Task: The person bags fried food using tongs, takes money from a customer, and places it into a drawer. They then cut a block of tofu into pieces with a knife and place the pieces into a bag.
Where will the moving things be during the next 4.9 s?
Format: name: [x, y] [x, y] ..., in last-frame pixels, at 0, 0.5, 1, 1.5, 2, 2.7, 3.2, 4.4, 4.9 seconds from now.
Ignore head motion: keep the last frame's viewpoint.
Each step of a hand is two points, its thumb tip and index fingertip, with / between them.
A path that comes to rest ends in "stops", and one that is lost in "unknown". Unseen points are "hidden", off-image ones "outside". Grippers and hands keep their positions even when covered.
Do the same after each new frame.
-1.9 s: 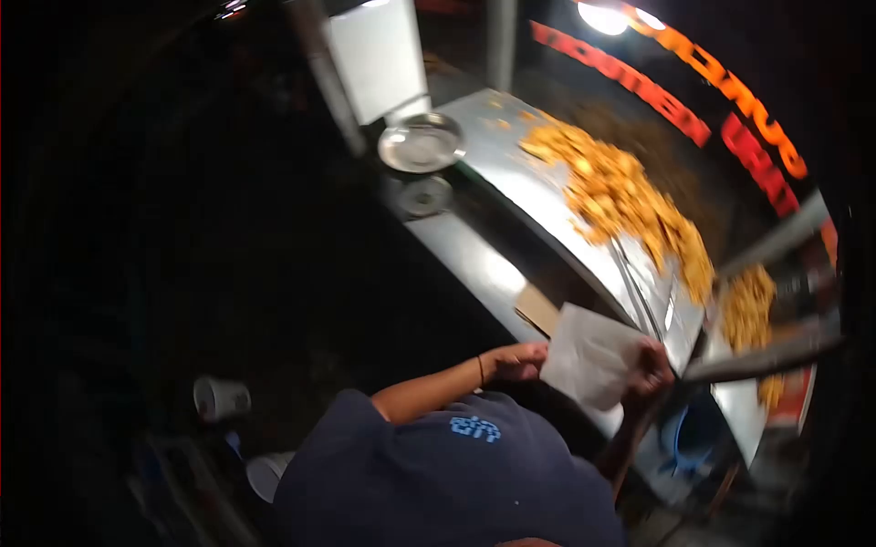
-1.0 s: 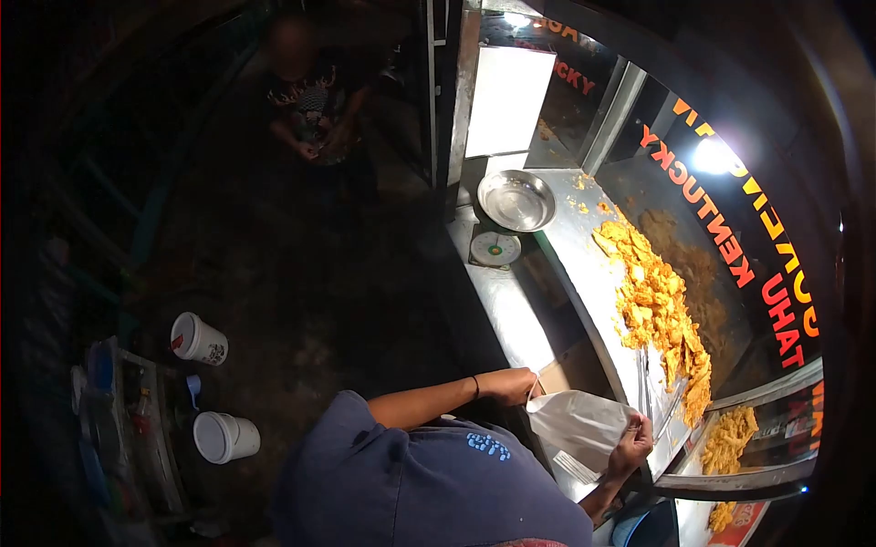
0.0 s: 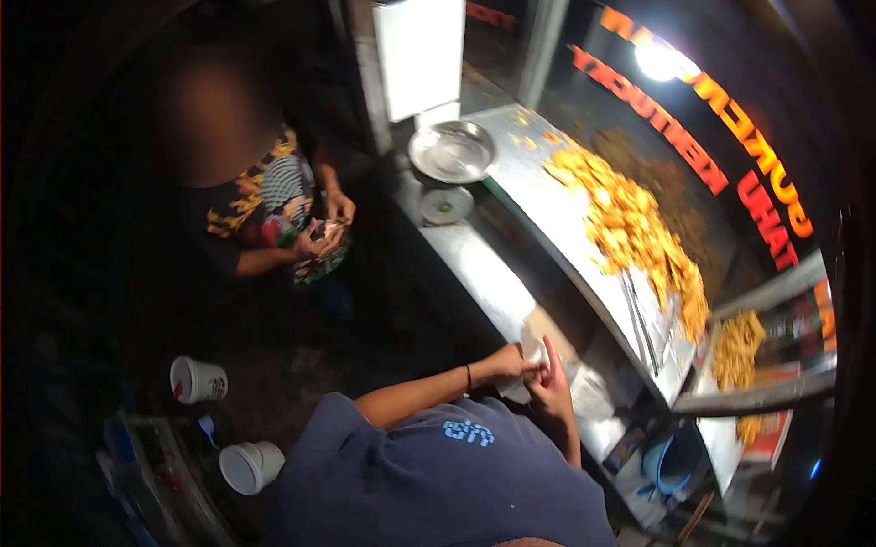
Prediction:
white plastic bag: [534, 356] [537, 365] [571, 358] [575, 377] [584, 364] [590, 366] [564, 394] [581, 388] [598, 369]
metal tongs: [649, 323] [649, 323] [649, 323] [649, 323] [649, 323] [649, 323] [649, 323] [696, 294] [682, 334]
left hand: [547, 367]/[540, 363] [556, 363]/[549, 370] [543, 332]/[549, 328] [570, 370]/[567, 364] [560, 394]/[581, 387] [558, 388]/[573, 373] [536, 393]/[555, 371] [556, 395]/[568, 368] [575, 373]/[585, 342]
right hand: [530, 383]/[549, 338] [528, 387]/[565, 345] [602, 379]/[626, 347] [570, 386]/[574, 383] [569, 400]/[587, 383] [556, 381]/[564, 369] [652, 345]/[666, 340] [706, 324]/[709, 309] [694, 357]/[700, 334]

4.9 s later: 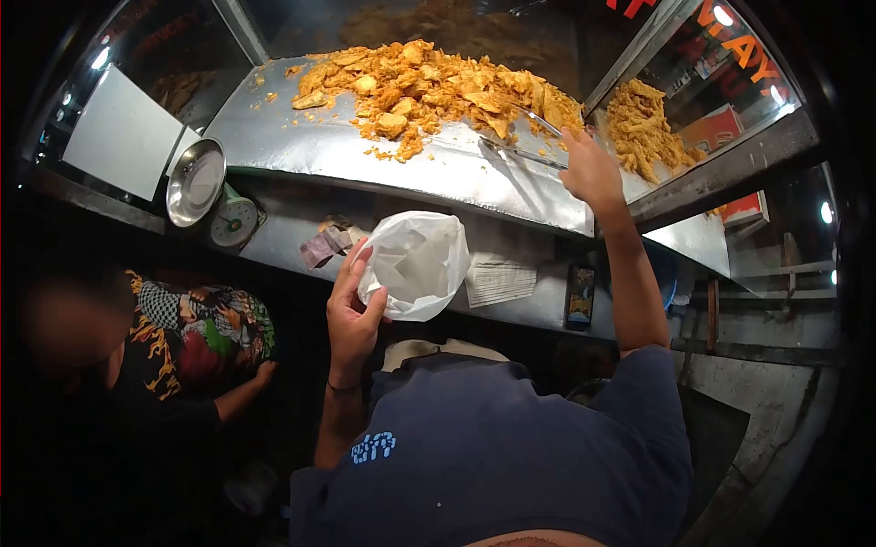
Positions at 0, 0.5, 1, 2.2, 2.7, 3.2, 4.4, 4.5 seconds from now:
white plastic bag: [413, 265] [311, 162] [305, 108] [304, 124] [334, 109] [306, 120] [322, 112] [326, 108]
metal tongs: [537, 142] [532, 115] [384, 130] [502, 79] [436, 75] [410, 77] [430, 67] [425, 60]
left hand: [384, 289]/[373, 248] [285, 196]/[269, 155] [300, 126]/[286, 99] [292, 138]/[271, 106] [322, 115]/[306, 85] [282, 136]/[267, 110] [312, 110]/[297, 88] [316, 103]/[302, 85]
right hand: [573, 159]/[562, 128] [565, 149]/[566, 123] [433, 167]/[430, 131] [544, 96]/[534, 81] [515, 78]/[489, 56] [462, 103]/[443, 79] [476, 80]/[460, 63] [473, 77]/[458, 61]

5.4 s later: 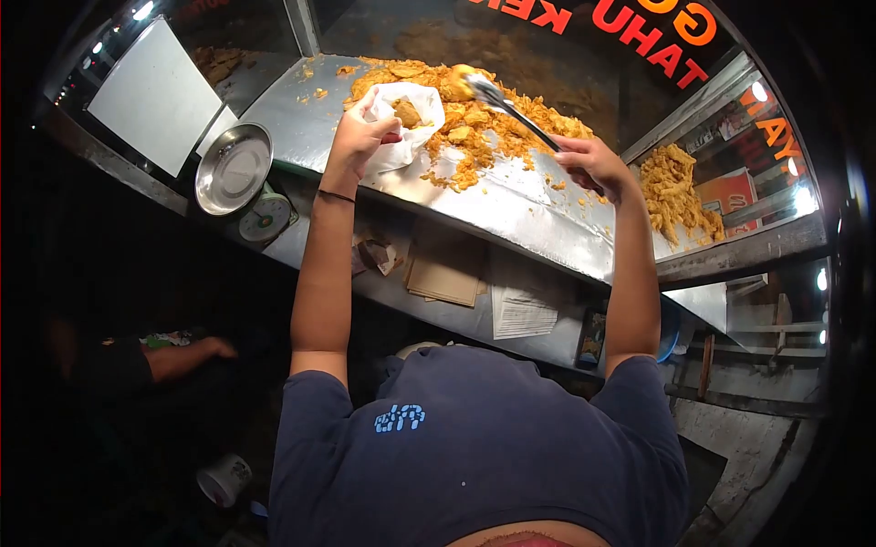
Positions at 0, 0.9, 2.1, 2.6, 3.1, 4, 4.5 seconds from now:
white plastic bag: [401, 123] [394, 126] [375, 135] [358, 119] [387, 141] [385, 152] [389, 135]
metal tongs: [517, 116] [487, 97] [432, 68] [455, 136] [447, 116] [399, 98] [445, 83]
left hand: [398, 120]/[378, 92] [381, 125]/[366, 93] [355, 152]/[341, 116] [360, 126]/[348, 92] [364, 168]/[359, 111] [370, 180]/[357, 133] [370, 152]/[361, 109]
right hand: [557, 162]/[546, 145] [533, 137]/[519, 117] [468, 72]/[465, 67] [505, 159]/[493, 129] [511, 125]/[489, 95] [433, 96]/[420, 88] [492, 114]/[481, 90]

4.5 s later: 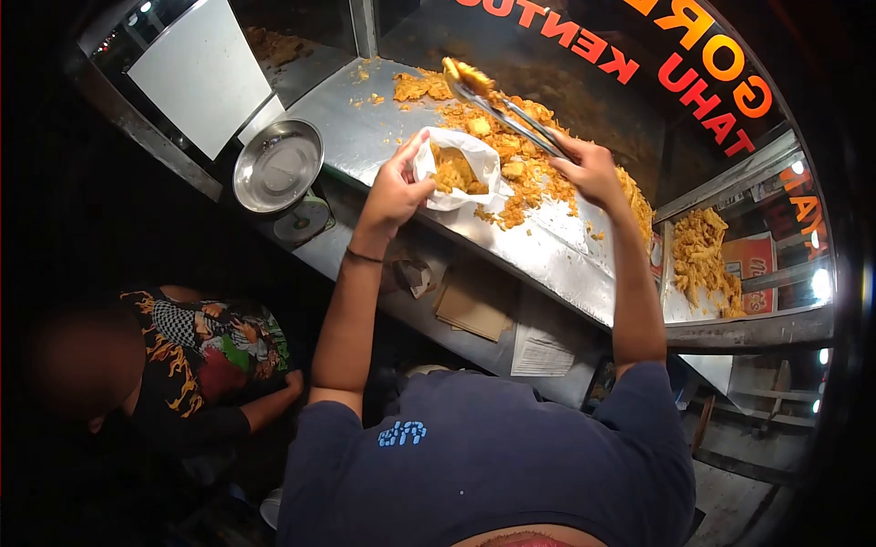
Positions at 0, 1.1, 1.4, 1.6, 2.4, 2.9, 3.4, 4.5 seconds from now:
white plastic bag: [456, 170] [464, 156] [470, 144] [500, 159] [608, 350] [594, 341] [583, 344] [578, 338]
metal tongs: [513, 120] [499, 169] [600, 208] [598, 255] [602, 270] [602, 270] [602, 270] [577, 256]
left hand: [435, 184]/[430, 135] [458, 162]/[455, 157] [437, 110]/[438, 106] [469, 112]/[469, 105] [595, 322]/[597, 314] [578, 306]/[579, 299] [571, 316]/[564, 308] [556, 312]/[569, 306]
right hand: [557, 163]/[549, 136] [537, 205]/[532, 178] [600, 261]/[629, 220] [595, 279]/[631, 263] [634, 387]/[637, 389] [634, 360]/[640, 345] [662, 374]/[663, 371] [630, 319]/[623, 312]

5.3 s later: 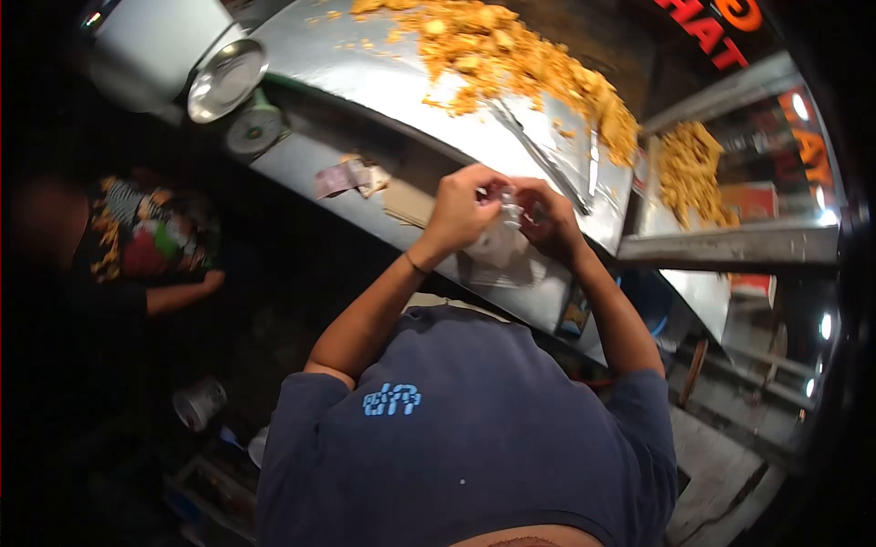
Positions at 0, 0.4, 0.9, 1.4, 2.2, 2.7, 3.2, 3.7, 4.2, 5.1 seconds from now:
white plastic bag: [498, 232] [425, 222] [231, 249] [230, 246] hidden hidden hidden hidden hidden hidden
folded banknotes: [350, 178] [350, 178] [350, 178] [350, 178] [367, 191] [498, 286] [435, 303] [435, 298] [450, 324] hidden
wooden cash drawer: hidden hidden hidden hidden hidden hidden [443, 319] [439, 325] [439, 335] [462, 317]
small blue lighter: [626, 349] [626, 349] [626, 349] [626, 349] [626, 349] [626, 349] [626, 349] [626, 349] [626, 349] [623, 367]
left hand: [498, 198]/[506, 186] [394, 203]/[406, 200] [234, 251]/[236, 228] [220, 256]/[226, 232] [379, 257]/[392, 263] [464, 291]/[470, 286] [424, 365]/[427, 359] [418, 376]/[419, 379] [420, 381]/[422, 376] [428, 335]/[434, 328]
right hand: [522, 215]/[517, 197] [428, 211]/[394, 192] [212, 238]/[194, 236] [195, 239]/[174, 228] [377, 193]/[383, 176] [504, 292]/[506, 285] [442, 309]/[445, 301] [439, 309]/[451, 297] [489, 365]/[505, 348] [618, 372]/[627, 367]

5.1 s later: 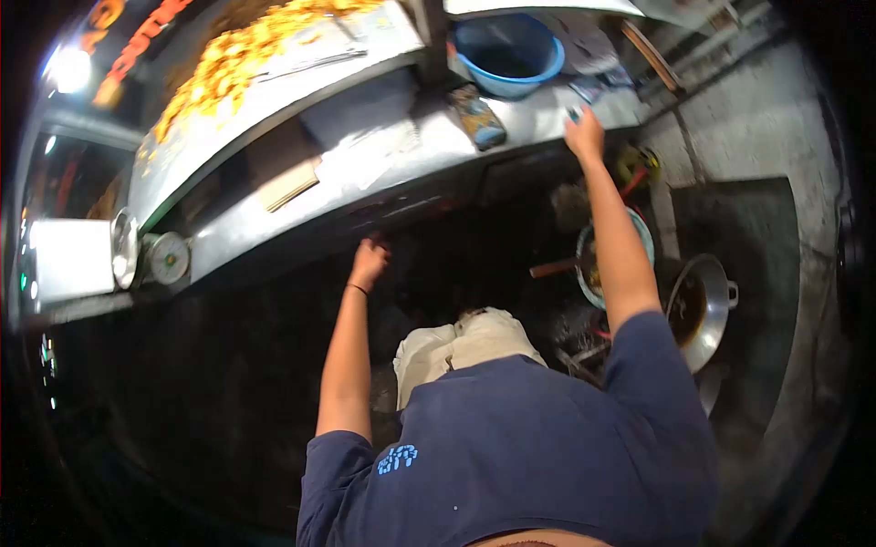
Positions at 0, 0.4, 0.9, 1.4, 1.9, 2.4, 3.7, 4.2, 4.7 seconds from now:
small blue lighter: [574, 115] [551, 346] hidden hidden hidden hidden hidden hidden [591, 474]
left hand: [383, 250]/[387, 242] [438, 376]/[440, 370] [432, 434]/[428, 432] [522, 408]/[519, 402] [612, 442]/[610, 438] [626, 425]/[628, 420] [626, 421]/[626, 417] [623, 424]/[625, 419] [568, 465]/[568, 459]
right hand: [572, 121]/[579, 112] [546, 356]/[548, 344] [541, 463]/[539, 460] [544, 494]/[540, 493] [630, 441]/[626, 440] [638, 406]/[647, 405] [621, 412]/[627, 414] [632, 416]/[638, 418] [595, 474]/[604, 473]

